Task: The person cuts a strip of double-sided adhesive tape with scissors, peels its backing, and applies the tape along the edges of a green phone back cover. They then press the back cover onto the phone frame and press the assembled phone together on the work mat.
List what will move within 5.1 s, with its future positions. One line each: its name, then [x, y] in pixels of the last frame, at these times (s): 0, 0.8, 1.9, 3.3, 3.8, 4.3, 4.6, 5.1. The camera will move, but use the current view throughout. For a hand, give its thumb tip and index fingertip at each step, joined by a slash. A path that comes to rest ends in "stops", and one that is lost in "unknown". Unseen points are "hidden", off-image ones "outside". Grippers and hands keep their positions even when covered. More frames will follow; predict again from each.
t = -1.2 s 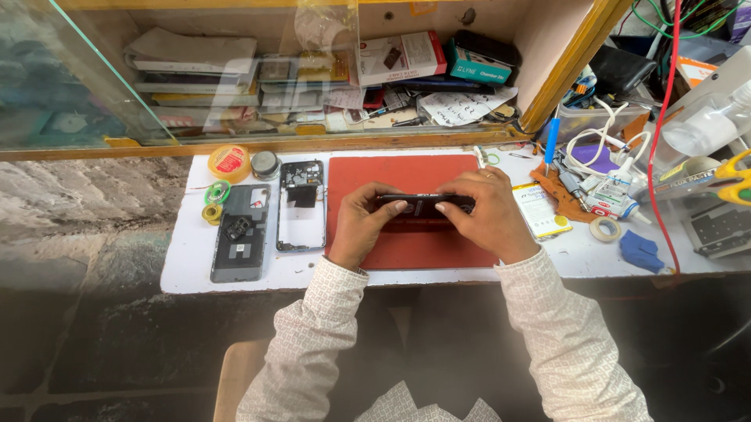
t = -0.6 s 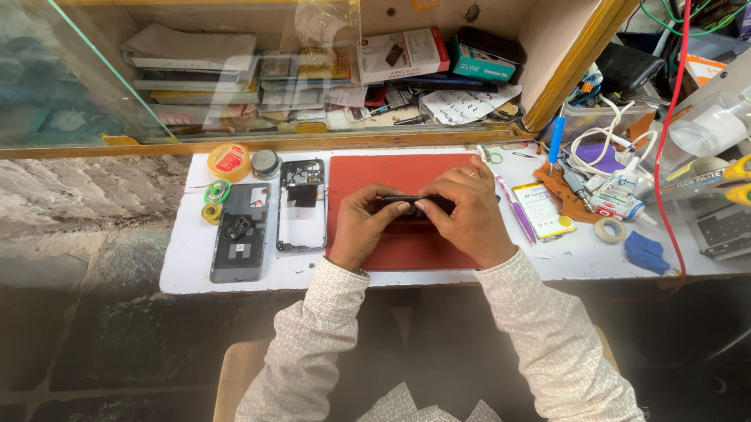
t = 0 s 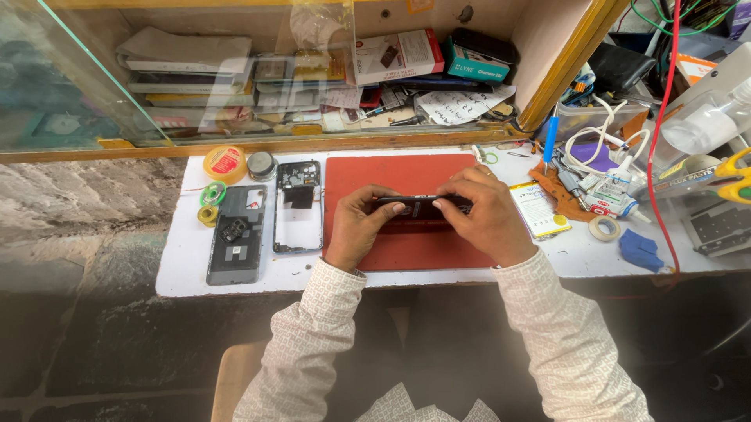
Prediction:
black phone body with exposed internals and orange flex cable: [422, 206] [434, 207] [431, 212] [417, 204] [415, 205] [390, 190] [429, 225] [437, 234]
left hand: [400, 207]/[399, 198] [401, 207]/[400, 198] [439, 227]/[428, 185] [410, 186]/[411, 171] [404, 189]/[405, 173] [371, 199]/[362, 187] [471, 280]/[484, 266] [411, 269]/[394, 205]
right hand: [436, 204]/[440, 193] [463, 204]/[470, 193] [460, 197]/[460, 184] [439, 189]/[446, 177] [449, 190]/[444, 176] [480, 218]/[443, 229] [478, 227]/[451, 216] [456, 209]/[438, 209]

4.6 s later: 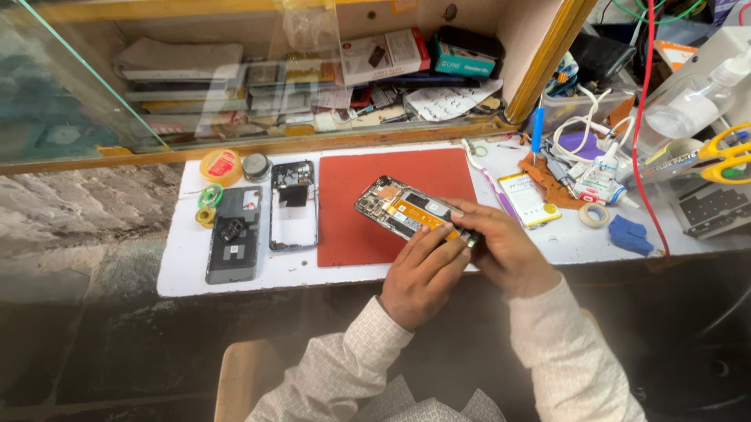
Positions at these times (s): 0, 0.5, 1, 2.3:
left hand: [456, 263]/[466, 249] [400, 258]/[381, 196] [393, 251]/[384, 201] [410, 234]/[400, 227]
right hand: [462, 213]/[437, 204] [443, 199]/[426, 200] [453, 202]/[445, 198] [427, 237]/[428, 225]

